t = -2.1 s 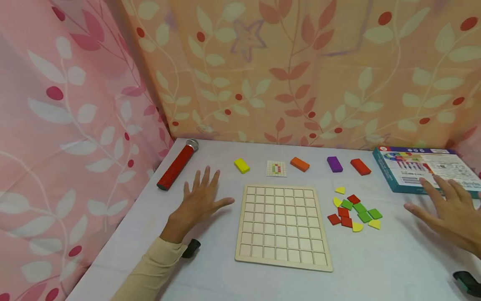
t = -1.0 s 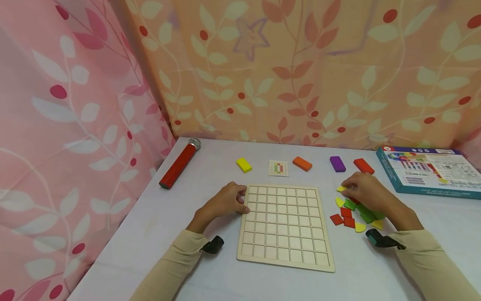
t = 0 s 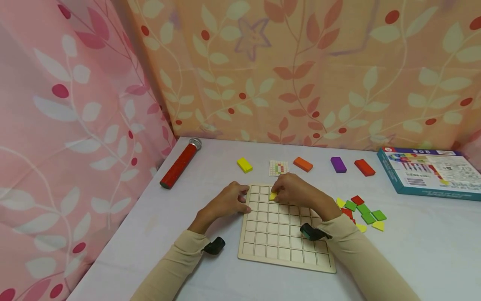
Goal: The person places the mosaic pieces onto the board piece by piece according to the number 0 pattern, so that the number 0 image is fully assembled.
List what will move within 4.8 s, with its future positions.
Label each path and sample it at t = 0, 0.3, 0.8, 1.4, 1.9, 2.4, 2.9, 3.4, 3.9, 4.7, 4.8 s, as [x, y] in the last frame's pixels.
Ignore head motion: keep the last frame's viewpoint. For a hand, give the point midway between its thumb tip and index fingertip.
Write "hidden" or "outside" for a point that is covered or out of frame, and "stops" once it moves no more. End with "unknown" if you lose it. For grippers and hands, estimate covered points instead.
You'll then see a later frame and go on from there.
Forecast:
yellow quarter-circle tile: [340, 202] [340, 202] [340, 202] [339, 202] [338, 202] [337, 199] [338, 201] [317, 198] [293, 199] stops
right hand: [273, 198] [271, 200] [271, 201] [320, 199] [335, 202] [335, 202] [336, 204] [314, 201] [290, 201] [318, 196] [329, 195]

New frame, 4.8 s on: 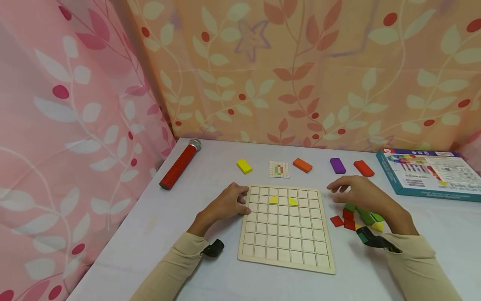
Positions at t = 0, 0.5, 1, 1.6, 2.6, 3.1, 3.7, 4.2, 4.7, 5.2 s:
red square tile: hidden [357, 201] [355, 196] [355, 196] [322, 194] [289, 197] [283, 200] stops
right hand: [329, 196] [356, 199] [354, 197] [352, 198] [320, 197] [287, 199] [282, 202] [309, 204] [333, 224] [333, 220]

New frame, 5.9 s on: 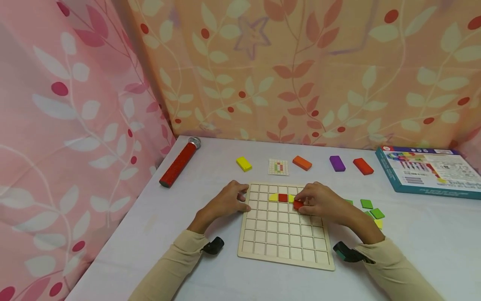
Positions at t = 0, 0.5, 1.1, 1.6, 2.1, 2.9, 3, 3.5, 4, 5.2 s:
red square tile: hidden hidden hidden [348, 220] [351, 220] [310, 213] [304, 213] [293, 217] stops
right hand: [296, 207] [290, 210] [315, 211] [344, 223] [349, 225] [306, 217] [300, 217] [289, 220] [312, 213] [340, 211]

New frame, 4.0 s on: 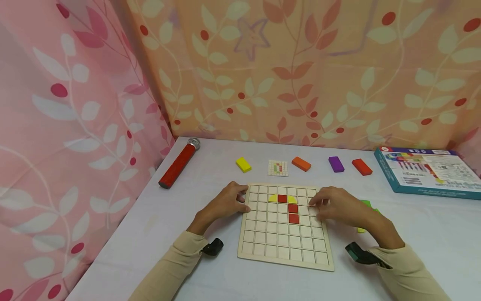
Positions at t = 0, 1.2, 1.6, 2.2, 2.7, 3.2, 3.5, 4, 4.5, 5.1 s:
red square tile: hidden [341, 209] [310, 219] [294, 229] stops
yellow quarter-circle tile: [361, 230] [361, 230] [361, 230] [361, 230] [361, 230] [361, 230] [361, 230] [362, 230] [353, 228] [304, 236]
right hand: [311, 213] [339, 212] [307, 222] [291, 232] [306, 218] [347, 224] [360, 230] [359, 232] [349, 233] [299, 241]

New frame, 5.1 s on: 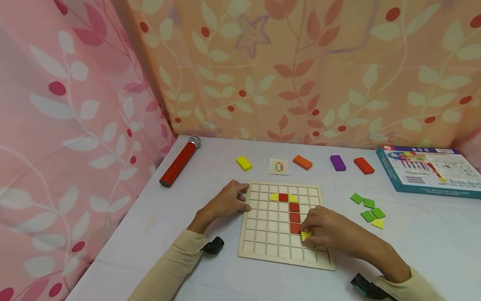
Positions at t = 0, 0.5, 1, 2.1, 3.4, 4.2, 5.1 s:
yellow quarter-circle tile: [305, 236] [296, 239] stops
green square tile: [357, 198] [357, 198] [357, 198] [356, 199] [285, 238] stops
right hand: [300, 241] [293, 243] [300, 230] [358, 203] [283, 243] [293, 231] [377, 224]

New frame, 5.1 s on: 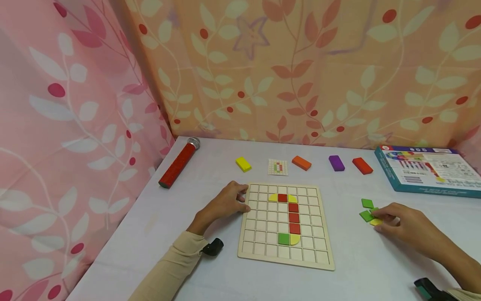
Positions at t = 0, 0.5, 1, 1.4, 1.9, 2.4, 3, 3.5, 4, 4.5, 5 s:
yellow quarter-circle tile: [376, 222] [376, 222] [372, 220] [323, 221] [274, 232] [271, 237] stops
green square tile: [368, 203] [368, 203] [368, 203] [368, 203] [368, 203] [368, 203] [368, 203] [367, 202] [367, 201] [354, 194] [306, 199]
right hand: [375, 224] [376, 225] [371, 222] [320, 225] [271, 236] [268, 240] [293, 213] [350, 198] [364, 203] [351, 198] [303, 202]

